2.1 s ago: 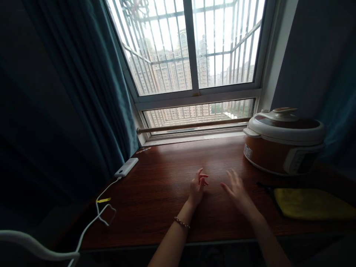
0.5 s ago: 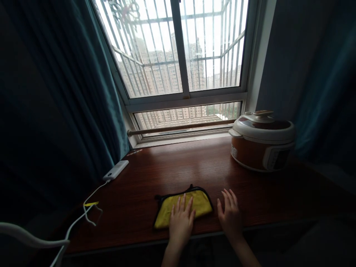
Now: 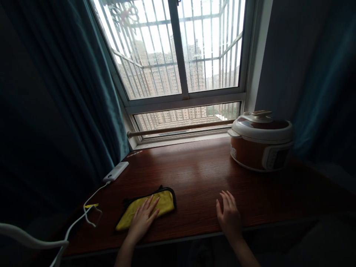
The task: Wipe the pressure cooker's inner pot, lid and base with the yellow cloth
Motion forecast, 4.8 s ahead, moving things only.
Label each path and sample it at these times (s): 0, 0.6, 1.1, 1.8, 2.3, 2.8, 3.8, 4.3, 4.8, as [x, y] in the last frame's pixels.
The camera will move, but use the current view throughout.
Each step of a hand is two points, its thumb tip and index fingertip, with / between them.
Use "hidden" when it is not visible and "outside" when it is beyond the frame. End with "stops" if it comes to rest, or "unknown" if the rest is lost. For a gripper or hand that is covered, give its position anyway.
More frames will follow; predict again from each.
yellow cloth with black trim: [147, 208] [139, 208] stops
brown and white pressure cooker: [261, 142] [261, 142] [261, 142] [261, 142] [261, 142] [258, 143] [158, 152] [142, 158] [141, 156]
left hand: [158, 210]/[158, 198] [149, 210]/[151, 199] [148, 212]/[149, 200] [148, 207]/[149, 195] [229, 129]/[229, 137] [228, 131]/[228, 132] unknown
right hand: [217, 201]/[219, 194] [217, 201]/[218, 195] [231, 194]/[226, 191] [306, 115]/[298, 122] [309, 117]/[295, 124] [305, 115]/[294, 119] [190, 120]/[187, 126] [174, 128]/[170, 132] [209, 160]/[207, 164]

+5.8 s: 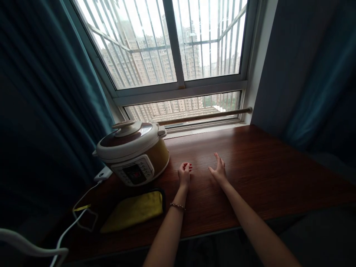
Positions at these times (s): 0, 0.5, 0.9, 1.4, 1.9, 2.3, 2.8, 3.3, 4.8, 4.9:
left hand: [189, 164]/[190, 165] [201, 168]/[202, 166] [204, 171]/[206, 169] [202, 170]/[205, 170] stops
right hand: [210, 167]/[216, 154] [203, 172]/[200, 171] stops

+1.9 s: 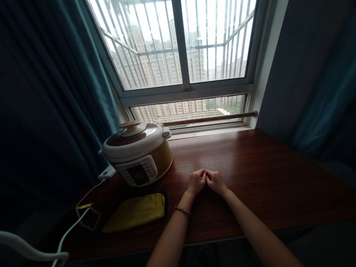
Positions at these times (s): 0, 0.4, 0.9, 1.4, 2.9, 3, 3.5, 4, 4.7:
yellow cloth with black trim: [137, 211] [137, 211] [137, 211] [137, 211] [137, 211] [137, 211] [137, 211] [137, 211] [188, 189]
left hand: [206, 174]/[209, 174] [206, 174]/[209, 175] [206, 174]/[209, 175] [206, 174]/[209, 174] [205, 174]/[208, 175] [205, 174]/[207, 175] [195, 168]/[184, 164] [186, 169]/[177, 170] [197, 168]/[198, 173]

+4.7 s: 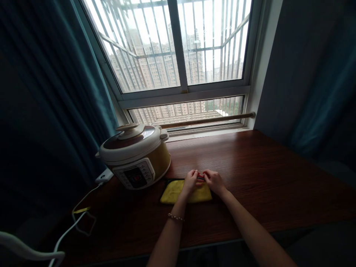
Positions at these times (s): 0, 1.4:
yellow cloth with black trim: [186, 191] [205, 197]
left hand: [195, 170]/[196, 175] [199, 177]/[198, 180]
right hand: [206, 175]/[202, 175] [203, 182]/[205, 181]

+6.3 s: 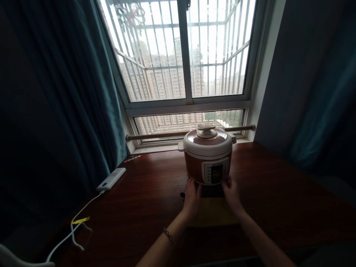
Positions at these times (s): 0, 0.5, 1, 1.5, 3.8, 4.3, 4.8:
left hand: [198, 183]/[196, 177] [204, 206]/[204, 194] [204, 206]/[204, 195] [204, 206]/[204, 194] [206, 204]/[204, 195] stops

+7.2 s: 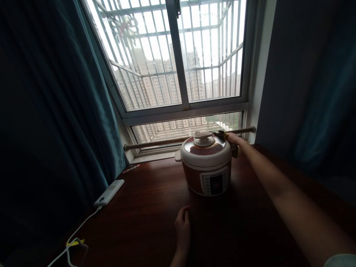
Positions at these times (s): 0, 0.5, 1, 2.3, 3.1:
yellow cloth with black trim: [227, 139] [235, 134] [228, 139] stops
left hand: [187, 210]/[190, 208] [187, 210]/[190, 207] outside outside/[226, 252] [217, 131]/[208, 134]
right hand: [222, 137]/[222, 138] [228, 133]/[228, 132] [229, 141]/[230, 139] stops

